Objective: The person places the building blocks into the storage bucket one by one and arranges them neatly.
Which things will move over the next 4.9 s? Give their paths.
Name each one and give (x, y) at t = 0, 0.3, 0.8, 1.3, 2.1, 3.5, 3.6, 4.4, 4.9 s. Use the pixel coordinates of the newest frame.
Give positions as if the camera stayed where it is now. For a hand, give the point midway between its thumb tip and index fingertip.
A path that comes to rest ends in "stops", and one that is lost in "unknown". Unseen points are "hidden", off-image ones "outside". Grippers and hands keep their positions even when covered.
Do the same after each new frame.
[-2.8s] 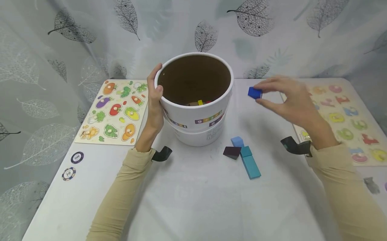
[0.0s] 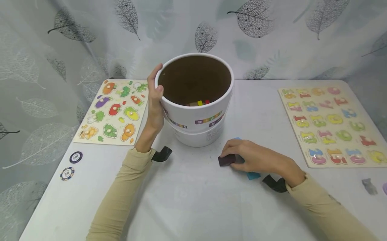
dark brown triangular block: (227, 160) (236, 137) (216, 73) (214, 74) hidden hidden hidden hidden hidden
light blue cube block: (237, 139) (237, 139) (237, 139) (237, 139) (237, 139) (252, 121) (253, 112) (214, 73) hidden
right hand: (229, 162) (237, 141) (218, 79) (215, 76) (248, 120) (256, 120) (256, 112) (222, 76) (240, 97)

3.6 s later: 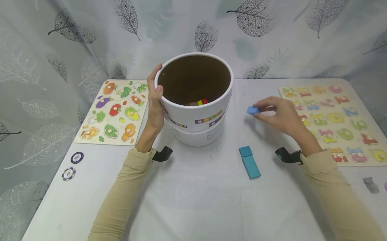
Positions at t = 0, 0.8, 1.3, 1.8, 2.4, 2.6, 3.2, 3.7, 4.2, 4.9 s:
light blue cube block: (253, 111) (211, 73) hidden hidden hidden hidden hidden hidden hidden hidden
teal cube block: (246, 151) (246, 151) (246, 151) (246, 151) (243, 146) (244, 146) (246, 80) (214, 74) hidden hidden
right hand: (256, 111) (221, 75) (239, 96) (246, 145) (244, 148) (243, 149) (248, 84) (218, 76) (233, 99) (253, 169)

